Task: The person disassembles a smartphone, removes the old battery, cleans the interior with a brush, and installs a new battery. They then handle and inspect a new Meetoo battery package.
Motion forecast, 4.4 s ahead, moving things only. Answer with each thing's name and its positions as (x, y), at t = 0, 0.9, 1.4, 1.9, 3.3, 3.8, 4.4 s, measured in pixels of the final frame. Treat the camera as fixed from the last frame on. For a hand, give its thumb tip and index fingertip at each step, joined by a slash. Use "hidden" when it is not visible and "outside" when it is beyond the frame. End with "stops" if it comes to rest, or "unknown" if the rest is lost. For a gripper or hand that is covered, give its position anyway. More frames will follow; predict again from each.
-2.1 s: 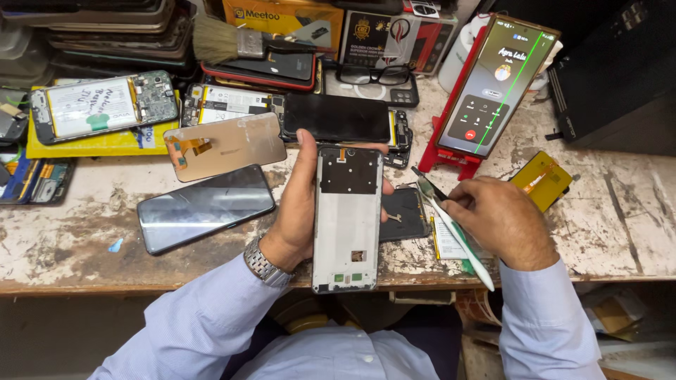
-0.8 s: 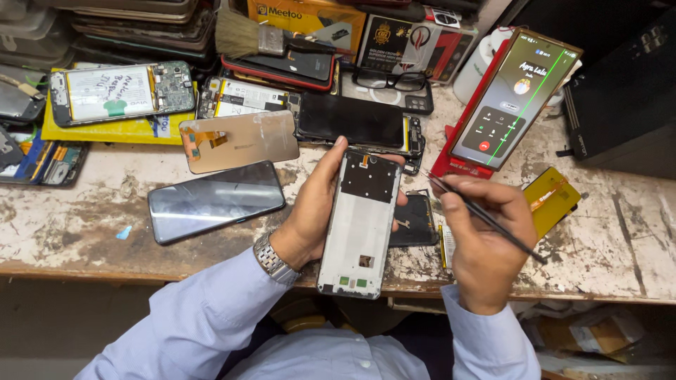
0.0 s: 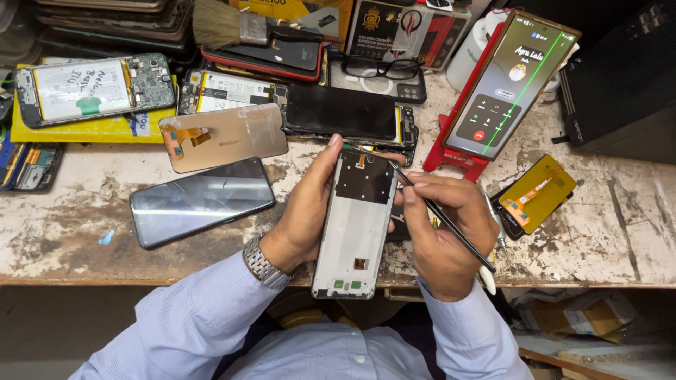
black tweezers: (444, 218) (436, 217) (427, 211) (423, 209) (423, 212) (415, 210) (421, 201)
left hand: (334, 134)/(404, 155) (334, 136)/(401, 157) (340, 136)/(401, 156) (341, 138)/(403, 157) (337, 140)/(399, 158) (337, 145)/(387, 161) (342, 140)/(396, 181)
right hand: (410, 189)/(423, 185) (404, 197)/(420, 192) (385, 188)/(398, 183) (386, 185)/(397, 183) (385, 191)/(403, 188) (378, 187)/(391, 189) (381, 185)/(395, 189)

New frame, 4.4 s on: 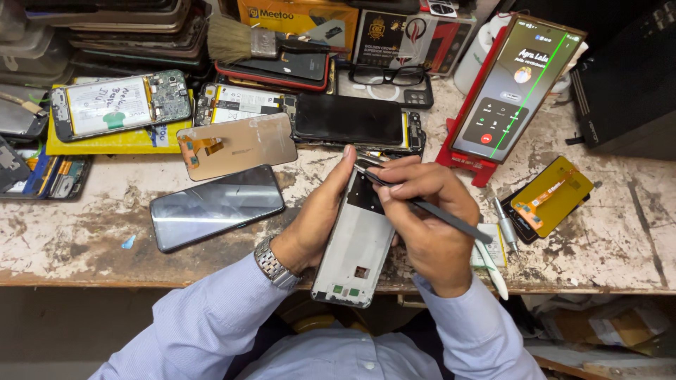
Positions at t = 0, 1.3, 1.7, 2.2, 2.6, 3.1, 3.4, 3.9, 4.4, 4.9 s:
silver and black phone frame: (356, 234) (353, 231) (353, 228) (353, 225) (351, 222) (350, 225) (351, 222) (348, 216) (348, 216) (338, 208)
black tweezers: (425, 205) (424, 209) (413, 217) (405, 226) (386, 255) (388, 266) (382, 280) (378, 288) (388, 289) (429, 288)
left hand: (347, 146)/(401, 186) (356, 139)/(407, 188) (346, 144)/(404, 167) (342, 145)/(399, 174) (328, 139)/(392, 168) (329, 141)/(391, 167) (331, 140)/(392, 169) (325, 141)/(389, 165) (324, 138)/(387, 161) (301, 136)/(370, 142)
right hand: (385, 190)/(399, 193) (379, 200)/(391, 200) (374, 207)/(384, 205) (366, 222)/(376, 220) (350, 247)/(360, 245) (350, 257)/(360, 256) (345, 272)/(355, 272) (342, 284)/(351, 282) (351, 294)/(358, 291) (392, 290)/(399, 288)

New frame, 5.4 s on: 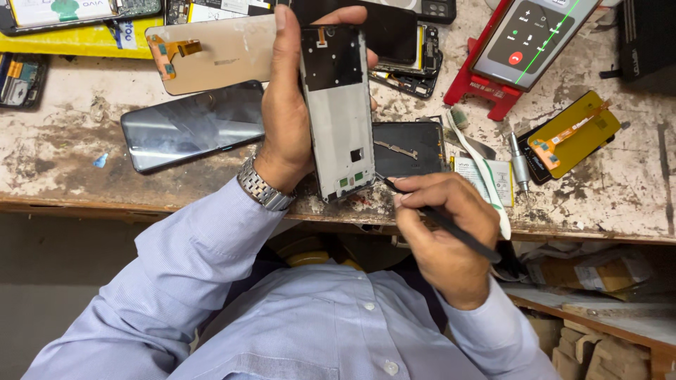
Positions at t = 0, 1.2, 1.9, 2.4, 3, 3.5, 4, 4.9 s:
silver and black phone frame: (338, 112) (340, 112) (355, 133) (358, 135) (360, 133) (359, 129) (359, 130) (333, 106)
black tweezers: (437, 217) (446, 147) (488, 119) (456, 101) (462, 96) (452, 106) (451, 107) (426, 185)
left hand: (272, 6)/(363, 12) (254, 11)/(350, 1) (290, 13)/(388, 19) (299, 18)/(393, 28) (299, 22)/(388, 25) (298, 27)/(384, 23) (299, 25)/(382, 21) (245, 24)/outside
right hand: (402, 200)/(411, 202) (394, 119)/(408, 113) (441, 88)/(436, 69) (415, 89)/(419, 67) (421, 80)/(423, 62) (417, 85)/(417, 70) (414, 86)/(418, 70) (402, 158)/(402, 144)

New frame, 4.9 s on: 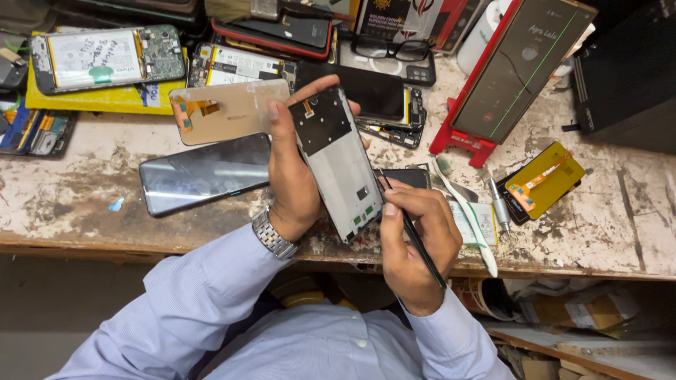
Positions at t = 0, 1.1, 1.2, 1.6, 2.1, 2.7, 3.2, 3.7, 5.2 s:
silver and black phone frame: (335, 164) (332, 160) (332, 159) (331, 158) (322, 149) (323, 137) (318, 141) (313, 147) (351, 180)
black tweezers: (412, 229) (407, 267) (405, 275) (409, 294) (453, 194) (416, 203) stops
white and green toothbrush: (468, 214) (468, 214) (468, 214) (468, 214) (468, 214) (474, 196) (371, 263) (407, 227) (450, 145)
left hand: (269, 105)/(334, 81) (273, 121)/(332, 87) (273, 124)/(331, 89) (267, 120)/(331, 88) (244, 111)/(310, 75) (237, 99)/(306, 58) (230, 105)/(302, 61) (229, 101)/(305, 65) (303, 97)/(383, 100)
right hand: (393, 205)/(392, 194) (391, 248)/(391, 240) (388, 251)/(387, 245) (386, 275)/(387, 262) (425, 202)/(461, 228) (473, 200)/(480, 190) (376, 279)/(356, 246) (413, 242)/(395, 207) (434, 157)/(418, 123)

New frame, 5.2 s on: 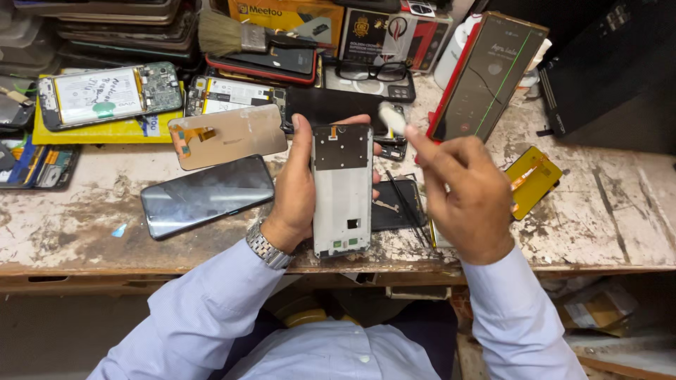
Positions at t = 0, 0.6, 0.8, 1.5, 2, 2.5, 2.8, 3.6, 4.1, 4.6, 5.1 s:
silver and black phone frame: (342, 190) (343, 186) (343, 186) (333, 183) (332, 179) (303, 166) (305, 161) (296, 148) (303, 152) (314, 166) (347, 206)
white and green toothbrush: (425, 151) (419, 226) (416, 192) (341, 196) (350, 206) (353, 267) (366, 256) (404, 240) (468, 228) (387, 247) (435, 174)
left hand: (294, 117)/(366, 117) (298, 110)/(368, 113) (298, 114)/(368, 114) (263, 118)/(345, 94) (270, 118)/(344, 103) (224, 130)/(296, 96) (221, 126)/(293, 96) (178, 118)/(279, 66) (138, 151)/(267, 68) (210, 124)/(298, 81) (302, 118)/(380, 130)
right hand: (416, 164)/(397, 134) (413, 233)/(383, 212) (418, 208)/(393, 181) (353, 200)/(339, 157) (359, 223)/(340, 183) (371, 279)/(350, 247) (390, 255)/(371, 231) (422, 274)/(399, 240) (468, 252)/(488, 217) (400, 253)/(382, 229) (426, 180)/(411, 153)

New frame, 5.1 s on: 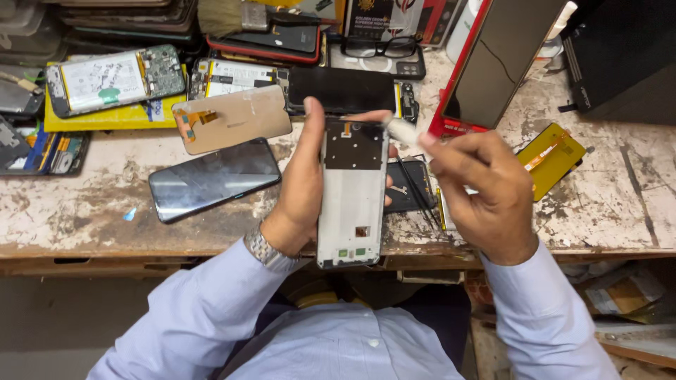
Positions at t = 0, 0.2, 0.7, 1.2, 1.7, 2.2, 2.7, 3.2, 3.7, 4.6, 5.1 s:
silver and black phone frame: (352, 193) (348, 189) (367, 191) (336, 166) (314, 157) (308, 158) (307, 159) (315, 162) (338, 201) (344, 201) (333, 210)
black tweezers: (417, 194) (417, 194) (417, 194) (417, 194) (417, 194) (415, 190) (402, 187) (387, 206) stops
white and green toothbrush: (441, 157) (425, 239) (410, 191) (486, 185) (476, 177) (456, 182) stops
left hand: (303, 99)/(387, 111) (314, 89)/(394, 114) (325, 98)/(409, 122) (268, 79)/(366, 92) (244, 73)/(341, 81) (238, 77)/(335, 82) (236, 78)/(334, 83) (281, 83)/(340, 91) (352, 145)/(358, 119) (347, 172)/(363, 135) (359, 171)/(368, 158)
right hand: (436, 166)/(420, 136) (427, 229)/(393, 220) (408, 200)/(385, 167) (477, 186)/(463, 159) (471, 178)/(478, 162) (422, 217)/(433, 198) (419, 212)/(429, 197) (427, 196)/(431, 186) (414, 190)/(422, 189) (413, 187)/(419, 185) (419, 176)/(423, 176)

